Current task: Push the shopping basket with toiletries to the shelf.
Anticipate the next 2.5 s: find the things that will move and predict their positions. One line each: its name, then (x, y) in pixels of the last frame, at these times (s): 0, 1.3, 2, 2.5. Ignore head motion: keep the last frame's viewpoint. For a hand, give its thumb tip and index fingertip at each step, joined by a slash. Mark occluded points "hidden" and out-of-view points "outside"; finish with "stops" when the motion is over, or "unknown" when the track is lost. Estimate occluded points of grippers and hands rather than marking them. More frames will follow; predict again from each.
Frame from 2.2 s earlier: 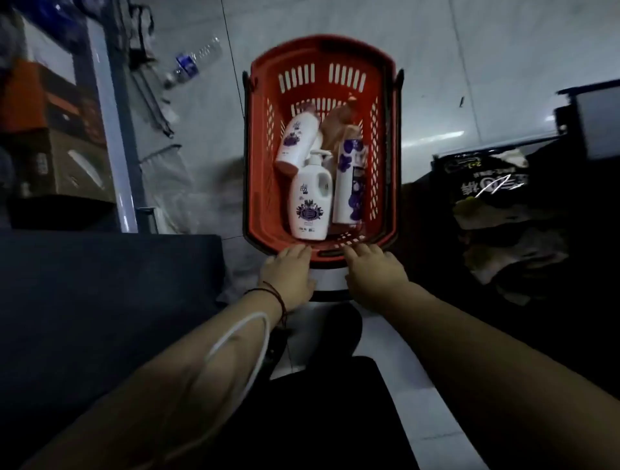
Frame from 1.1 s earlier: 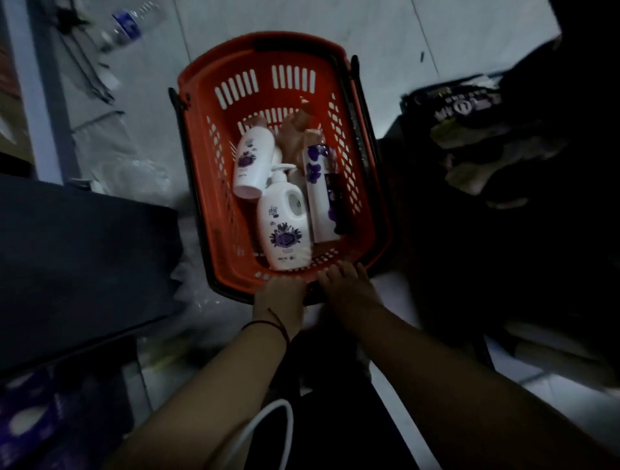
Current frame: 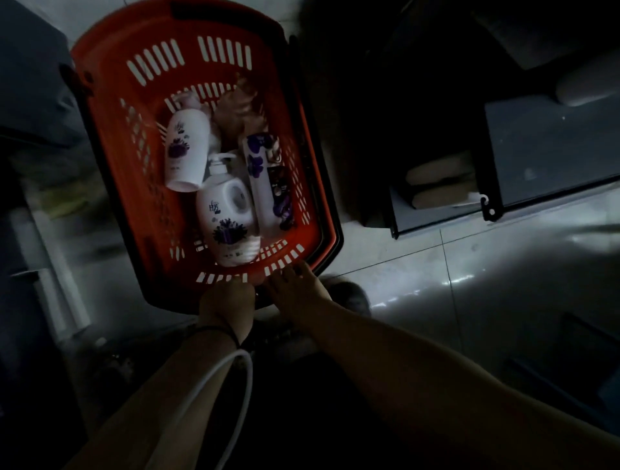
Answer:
red shopping basket: (205, 160) (310, 338) (416, 354) (490, 346)
left hand: (249, 296)/(246, 293) (422, 358)/(398, 348) (507, 352)/(491, 340) (571, 323)/(545, 317)
right hand: (285, 303)/(263, 268) (435, 319)/(417, 326) (521, 314)/(500, 317) (567, 288)/(541, 293)

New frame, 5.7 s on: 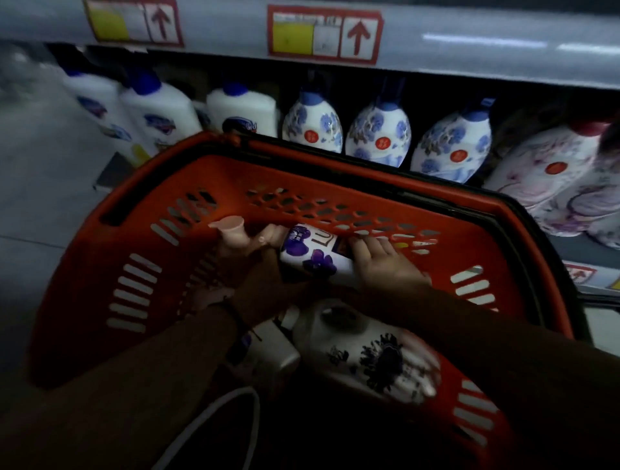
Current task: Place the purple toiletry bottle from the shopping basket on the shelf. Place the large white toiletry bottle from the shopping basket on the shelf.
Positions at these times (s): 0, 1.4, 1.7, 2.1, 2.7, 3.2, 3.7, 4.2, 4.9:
purple and white LUX bottle: (322, 256) hidden hidden outside outside outside stops
large white handled bottle with purple flowers: (368, 354) (368, 354) (368, 354) (368, 354) (368, 354) (368, 354) (368, 354) (368, 349) (346, 318)

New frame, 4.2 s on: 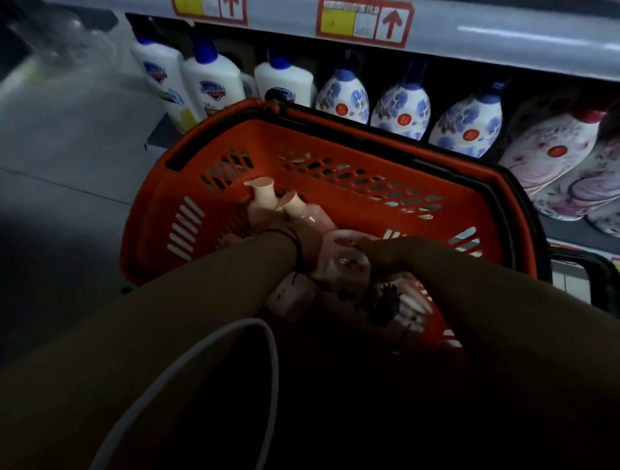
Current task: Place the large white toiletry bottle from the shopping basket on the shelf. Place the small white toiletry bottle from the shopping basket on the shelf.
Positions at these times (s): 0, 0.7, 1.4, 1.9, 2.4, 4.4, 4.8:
large white handled bottle with purple flowers: (373, 286) (356, 235) outside outside outside hidden outside
small white pump bottle with purple flowers: (291, 296) (291, 296) hidden hidden hidden (292, 256) (290, 206)
left hand: (319, 259)/(312, 248) (338, 263)/(333, 246) outside outside outside (270, 264)/(259, 268) (273, 217)/(271, 206)
right hand: (367, 283)/(339, 238) (346, 241)/(369, 191) outside outside outside (286, 262)/(312, 237) (282, 223)/(309, 183)

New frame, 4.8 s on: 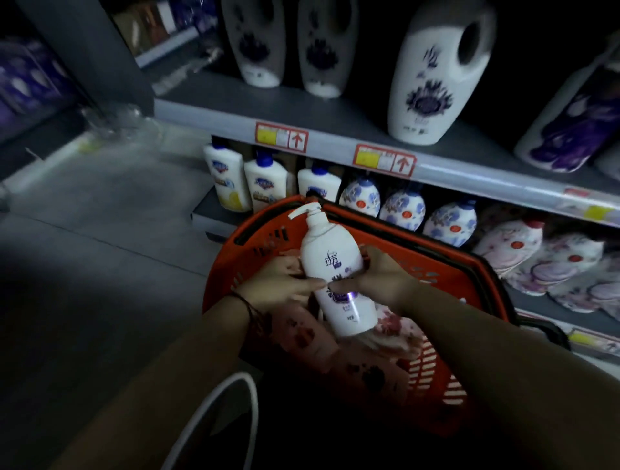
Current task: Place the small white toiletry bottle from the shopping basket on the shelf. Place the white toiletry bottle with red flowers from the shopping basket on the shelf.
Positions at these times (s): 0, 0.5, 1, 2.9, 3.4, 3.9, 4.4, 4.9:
small white pump bottle with purple flowers: (337, 279) (430, 80) outside hidden hidden hidden hidden outside
large white handled bottle with red flowers: (395, 332) (395, 332) (395, 332) (395, 332) (386, 328) (379, 325) (380, 291) (393, 224)
left hand: (322, 285)/(318, 277) (406, 108)/(383, 27) outside unknown
right hand: (331, 291)/(345, 261) (428, 77)/(466, 52) outside unknown

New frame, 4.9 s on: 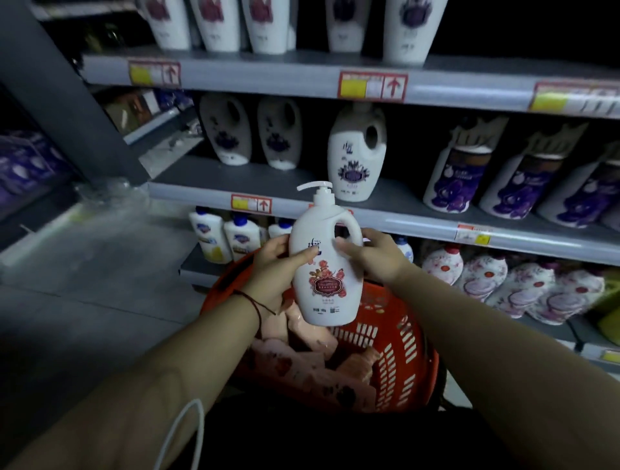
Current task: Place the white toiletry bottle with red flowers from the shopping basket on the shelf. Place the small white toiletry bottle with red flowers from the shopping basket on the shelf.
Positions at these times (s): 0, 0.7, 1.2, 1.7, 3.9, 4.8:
large white handled bottle with red flowers: (326, 264) (280, 186) (270, 146) (271, 149) (271, 181) (271, 181)
small white pump bottle with red flowers: (279, 362) (279, 362) hidden hidden (281, 343) (290, 97)
left hand: (318, 250)/(310, 240) (269, 171)/(262, 156) (259, 141)/(247, 126) (264, 174)/(251, 135) (268, 351)/(267, 352) (277, 120)/(268, 81)
right hand: (334, 240)/(339, 242) (305, 161)/(297, 165) (285, 135)/(285, 137) (274, 188)/(293, 155) (281, 356)/(294, 341) (289, 132)/(313, 108)

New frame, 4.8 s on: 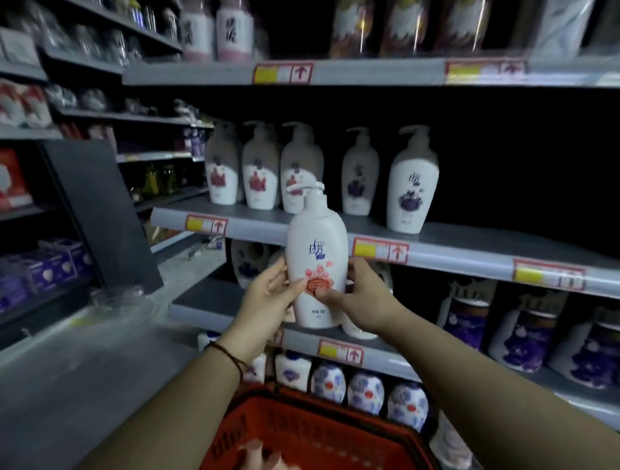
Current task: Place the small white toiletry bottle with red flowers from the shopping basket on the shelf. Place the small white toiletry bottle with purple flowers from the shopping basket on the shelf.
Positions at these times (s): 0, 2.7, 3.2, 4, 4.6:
small white pump bottle with red flowers: (317, 264) hidden hidden (356, 182) (356, 182)
small white pump bottle with purple flowers: hidden hidden outside (293, 240) (293, 173)

